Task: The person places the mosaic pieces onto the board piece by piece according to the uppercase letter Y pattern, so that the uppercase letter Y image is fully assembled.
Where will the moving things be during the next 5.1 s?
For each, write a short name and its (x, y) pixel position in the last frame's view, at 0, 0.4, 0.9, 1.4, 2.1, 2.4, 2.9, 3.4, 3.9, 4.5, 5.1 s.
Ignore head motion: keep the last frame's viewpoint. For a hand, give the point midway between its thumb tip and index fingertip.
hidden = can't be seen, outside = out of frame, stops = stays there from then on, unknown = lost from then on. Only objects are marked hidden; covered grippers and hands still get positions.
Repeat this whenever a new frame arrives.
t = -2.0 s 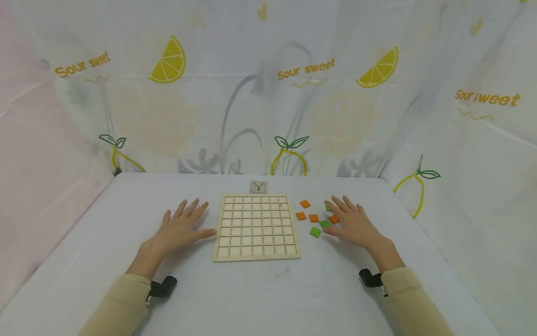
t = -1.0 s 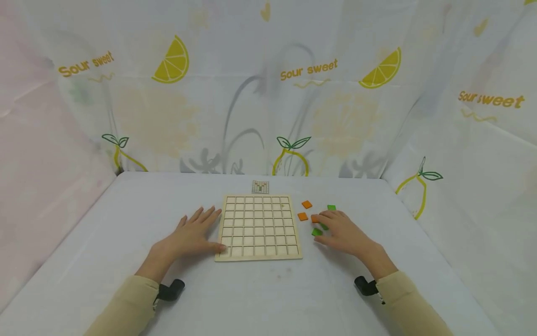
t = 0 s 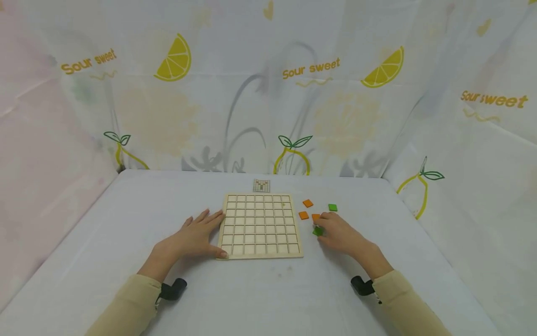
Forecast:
green square mosaic tile: (318, 231) (318, 231) (319, 231) (319, 230) (318, 228) (316, 228) (309, 226) (303, 225) (293, 223) (284, 225) (276, 229)
right hand: (313, 234) (314, 234) (315, 234) (317, 233) (315, 231) (313, 230) (307, 230) (300, 227) (290, 226) (280, 228) (272, 233)

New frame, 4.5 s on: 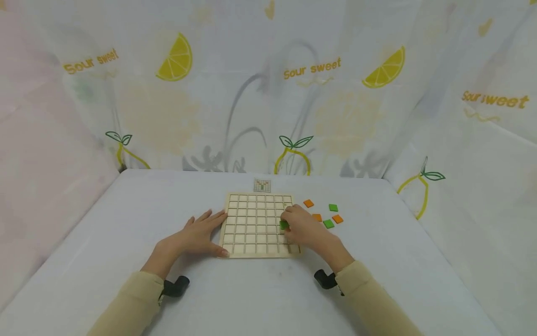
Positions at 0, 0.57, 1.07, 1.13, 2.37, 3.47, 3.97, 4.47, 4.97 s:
green square mosaic tile: (284, 225) (277, 229) (272, 231) (271, 231) (262, 236) stops
right hand: (281, 228) (273, 232) (267, 234) (266, 234) (261, 239) (260, 240) (263, 240) (266, 236) (280, 227)

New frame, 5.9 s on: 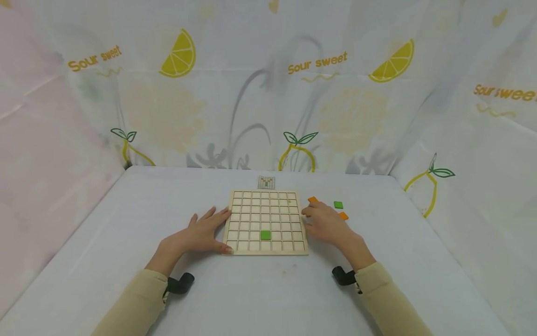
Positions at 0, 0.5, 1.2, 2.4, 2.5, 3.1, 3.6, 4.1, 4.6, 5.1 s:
green square mosaic tile: (333, 221) (333, 221) (333, 221) (335, 225) (334, 225) (334, 225) (335, 224) (329, 220) (317, 219) (306, 220)
right hand: (300, 221) (310, 222) (321, 223) (330, 227) (331, 228) (331, 229) (331, 229) (325, 225) (313, 224) (301, 223)

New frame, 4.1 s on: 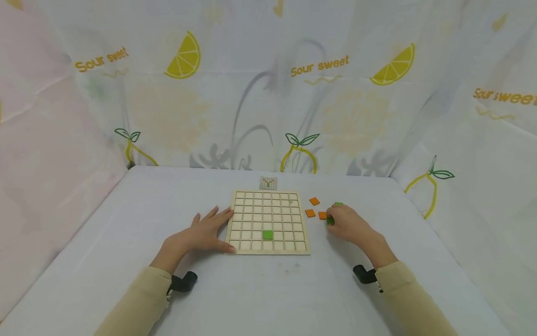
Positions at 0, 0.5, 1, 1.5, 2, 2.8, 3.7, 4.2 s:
green square mosaic tile: (331, 220) (319, 219) (308, 220) (299, 217) (291, 219) (280, 218) (270, 220) (267, 223)
right hand: (326, 225) (314, 224) (303, 223) (292, 221) (285, 223) (276, 223) (266, 225) (265, 227)

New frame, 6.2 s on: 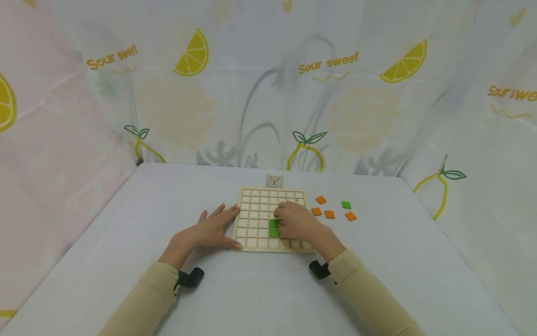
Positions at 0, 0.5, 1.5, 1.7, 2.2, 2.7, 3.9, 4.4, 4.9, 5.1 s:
right hand: (274, 222) (282, 220) (293, 212) (296, 212) (305, 209) (313, 209) (332, 206) (339, 205) stops

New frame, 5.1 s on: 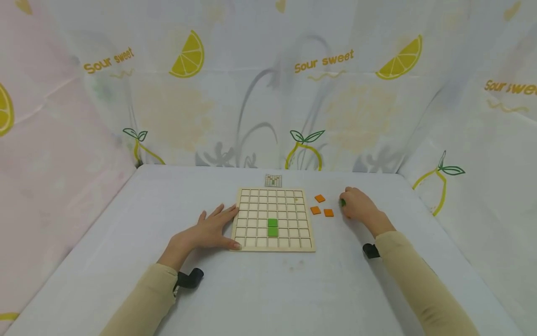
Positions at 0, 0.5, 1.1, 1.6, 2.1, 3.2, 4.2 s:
green square mosaic tile: (343, 203) (343, 202) (343, 202) (344, 203) (339, 203) (318, 203) (299, 206)
right hand: (340, 206) (340, 206) (341, 206) (341, 207) (336, 208) (314, 207) (295, 209)

